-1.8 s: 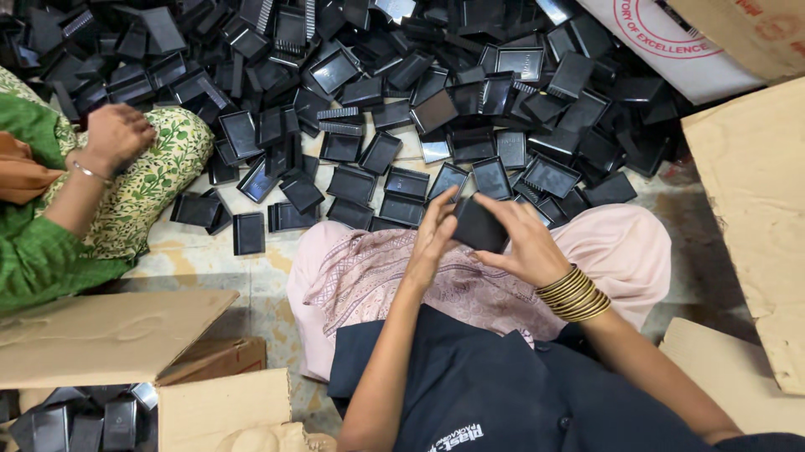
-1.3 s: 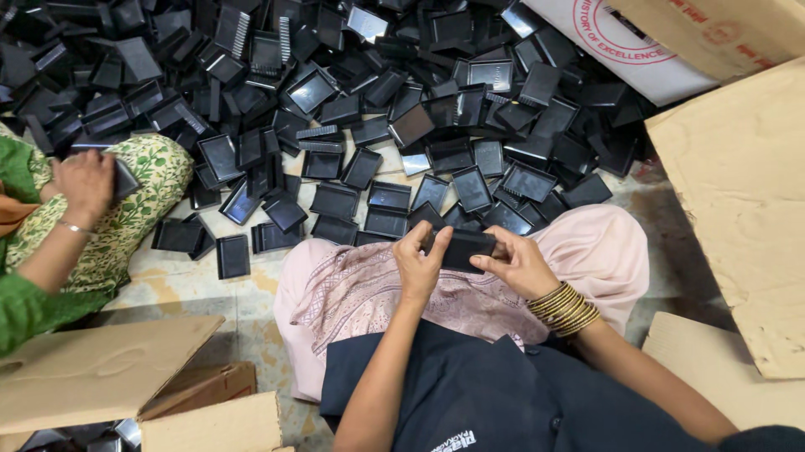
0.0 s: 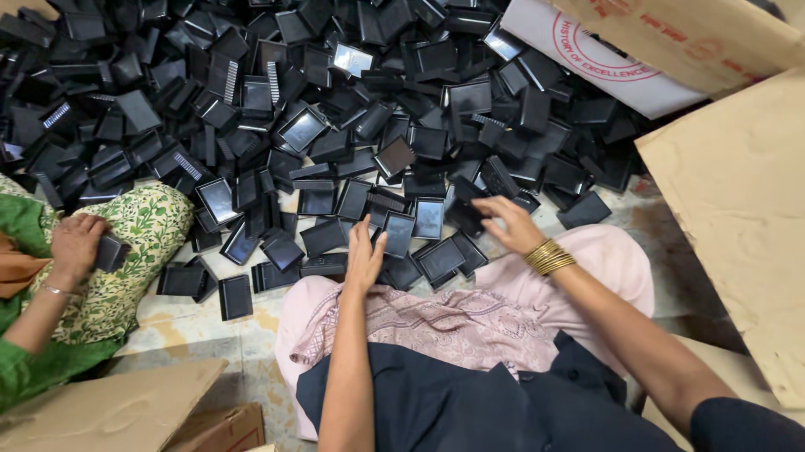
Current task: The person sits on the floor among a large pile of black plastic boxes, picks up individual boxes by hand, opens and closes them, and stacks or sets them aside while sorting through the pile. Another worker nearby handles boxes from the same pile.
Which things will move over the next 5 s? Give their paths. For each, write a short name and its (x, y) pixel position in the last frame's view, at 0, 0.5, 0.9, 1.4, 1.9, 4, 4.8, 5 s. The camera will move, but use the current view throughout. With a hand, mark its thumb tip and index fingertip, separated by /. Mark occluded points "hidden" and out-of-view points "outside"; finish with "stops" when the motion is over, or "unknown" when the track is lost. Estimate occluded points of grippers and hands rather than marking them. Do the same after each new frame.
left hand: (385, 235)/(367, 214) (375, 186)/(374, 178) (359, 57)/(317, 27) (368, 112)/(367, 97) (334, 44)/(326, 37) (395, 81)/(410, 45) unknown
right hand: (482, 224)/(477, 203) (467, 228)/(466, 226) (465, 239)/(465, 238) stops

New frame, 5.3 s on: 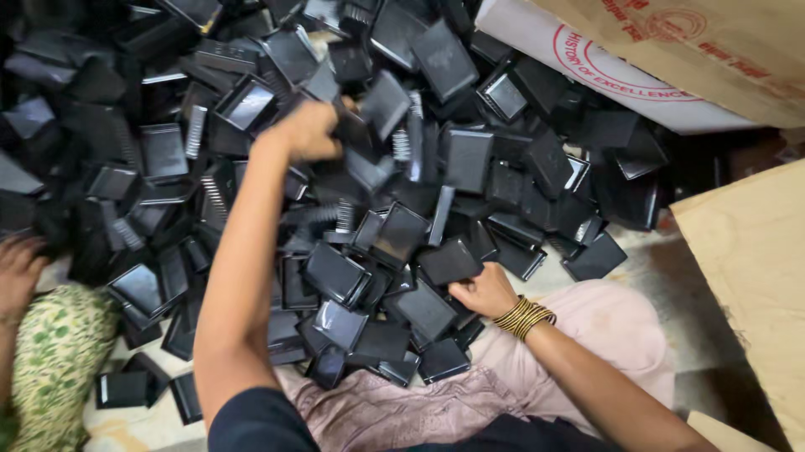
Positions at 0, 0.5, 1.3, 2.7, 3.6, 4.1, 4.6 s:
black plastic box tray: hidden hidden hidden (388, 386) (420, 386) (415, 407) outside
black plastic box lid: hidden hidden hidden (577, 327) (434, 379) (420, 405) outside
left hand: (336, 153)/(348, 126) (434, 114)/(407, 76) (334, 389)/(326, 363) (362, 395)/(365, 342) (420, 398)/(407, 342) (402, 370)/(385, 387) (334, 355)/(346, 331)
right hand: (452, 284)/(452, 276) (453, 280)/(454, 270) (454, 277)/(463, 253) (594, 344)/(573, 310) (436, 419)/(430, 354) (436, 430)/(428, 399) outside

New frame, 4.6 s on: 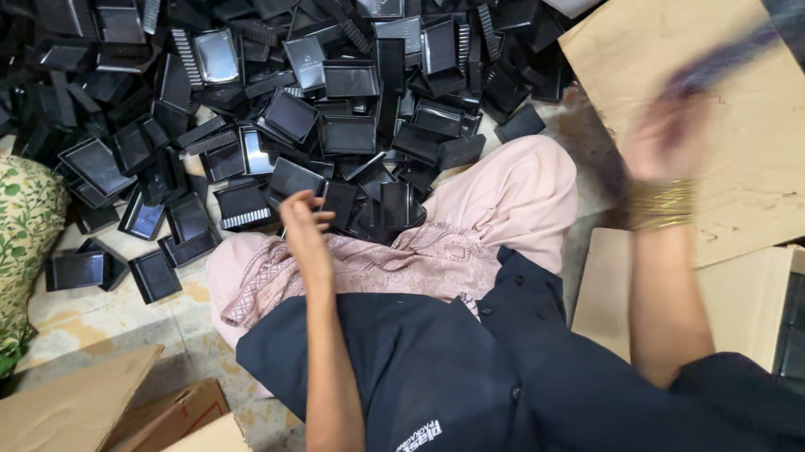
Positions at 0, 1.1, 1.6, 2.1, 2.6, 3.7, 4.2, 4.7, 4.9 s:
black plastic box tray: hidden (329, 205) (336, 195) (351, 200) (347, 201) (484, 124) hidden hidden hidden
black plastic box lid: hidden (348, 132) (360, 196) (357, 195) (354, 197) (486, 120) hidden hidden hidden
black plastic box tray: hidden hidden hidden hidden hidden hidden hidden (356, 188) (339, 204)
left hand: (300, 201)/(310, 192) (299, 196)/(306, 181) (336, 186)/(330, 168) (313, 196)/(330, 170) (314, 195)/(324, 169) (283, 205)/(312, 195) (298, 197)/(324, 193) (371, 187)/(337, 165) (308, 191)/(316, 171)
right hand: (697, 92)/(682, 79) (375, 147)/(358, 125) (367, 224)/(359, 174) (358, 220)/(352, 164) (357, 221)/(346, 169) (511, 144)/(510, 138) (499, 113)/(498, 97) (393, 211)/(387, 203) (388, 180)/(371, 174)

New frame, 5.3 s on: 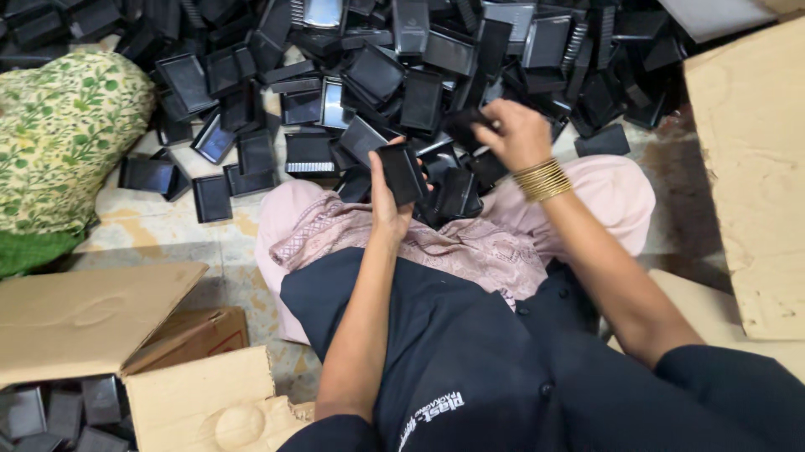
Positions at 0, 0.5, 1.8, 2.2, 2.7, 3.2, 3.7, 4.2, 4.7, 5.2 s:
black plastic box tray: (402, 173) (412, 175) (426, 206) hidden hidden hidden hidden hidden hidden hidden
black plastic box lid: (468, 127) (434, 161) (428, 201) hidden hidden hidden hidden hidden hidden hidden
black plastic box tray: (420, 100) (420, 100) (420, 100) (420, 100) (420, 100) (372, 170) (369, 170) (396, 170) (405, 171) (406, 178)
black plastic box lid: hidden hidden hidden hidden hidden hidden (380, 78) (416, 173) (413, 168) (411, 175)
left hand: (371, 154)/(401, 138) (382, 156)/(412, 144) (388, 164)/(399, 185) (330, 165)/(349, 157) (360, 159)/(374, 163) (348, 155)/(360, 140) (340, 156)/(360, 139) (397, 157)/(393, 144) (370, 157)/(393, 141) (366, 156)/(382, 137)
right hand: (473, 131)/(483, 119) (435, 191)/(447, 151) (441, 217)/(446, 196) outside (421, 136)/(424, 118) (408, 130)/(406, 119) (399, 97)/(402, 84) (410, 195)/(423, 161) (410, 196)/(416, 142) (406, 206)/(411, 146)

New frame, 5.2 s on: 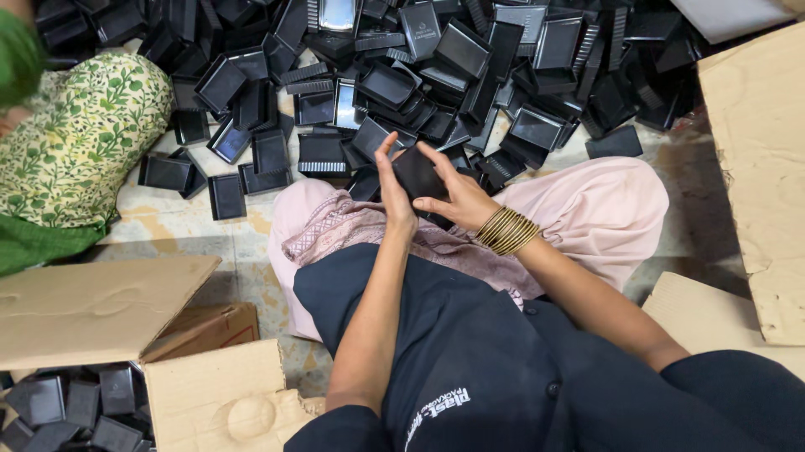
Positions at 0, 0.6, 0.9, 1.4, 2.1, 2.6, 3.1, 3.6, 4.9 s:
black plastic box tray: (416, 177) (453, 194) hidden hidden hidden hidden hidden hidden hidden
black plastic box lid: (421, 175) (457, 190) hidden hidden hidden hidden hidden hidden hidden
black plastic box tray: (535, 129) (535, 129) (535, 129) (524, 127) (402, 171) (439, 167) (431, 169) (430, 167) (469, 174)
black plastic box lid: hidden hidden hidden hidden (488, 89) (461, 155) (438, 164) (439, 163) (471, 171)
left hand: (377, 155)/(393, 137) (395, 165)/(407, 167) (374, 157)/(387, 150) (410, 158)/(415, 158) (371, 153)/(392, 144) (443, 161)/(436, 140) (408, 154)/(430, 137) (405, 153)/(420, 131) (397, 160)/(412, 158)
right hand: (416, 204)/(422, 146) (477, 207)/(485, 180) outside (533, 143)/(531, 139) (470, 99)/(499, 82) (469, 176)/(474, 132) (434, 187)/(443, 135) (435, 186)/(445, 133) (491, 194)/(501, 167)

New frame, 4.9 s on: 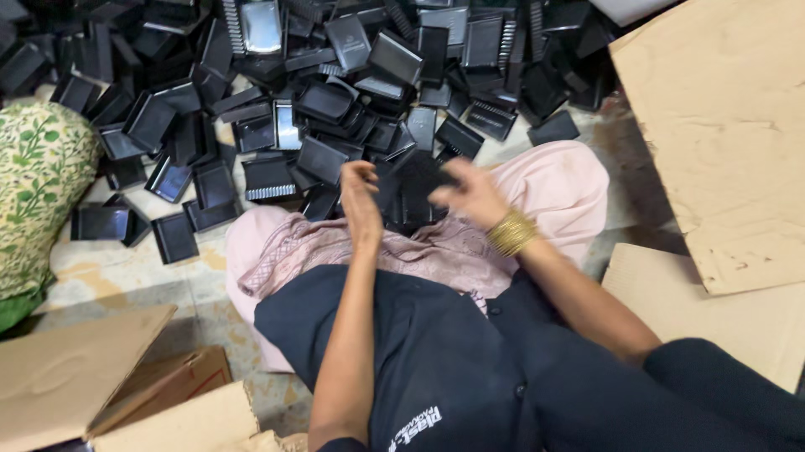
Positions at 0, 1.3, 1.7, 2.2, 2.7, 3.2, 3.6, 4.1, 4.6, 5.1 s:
black plastic box tray: hidden (352, 186) (345, 187) (354, 181) (372, 182) (377, 208) (435, 158) hidden hidden hidden
black plastic box lid: hidden hidden (399, 143) (423, 140) (380, 178) (380, 204) (437, 155) hidden hidden hidden
black plastic box tray: hidden hidden hidden hidden hidden hidden hidden hidden (384, 192) (333, 197)
left hand: (347, 174)/(362, 171) (317, 172)/(330, 154) (312, 172)/(328, 153) (323, 169)/(337, 146) (344, 169)/(348, 145) (327, 177)/(345, 188) (338, 176)/(352, 168) (318, 175)/(334, 166) (361, 171)/(370, 167) (318, 172)/(314, 166)
right hand: (446, 194)/(451, 166) (407, 158)/(405, 134) (407, 166)/(411, 149) (427, 174)/(428, 134) (379, 209)/(380, 151) (386, 224)/(381, 192) (450, 183)/(456, 161) (552, 106)/(548, 100) (408, 198)/(407, 188) (343, 131)/(345, 116)

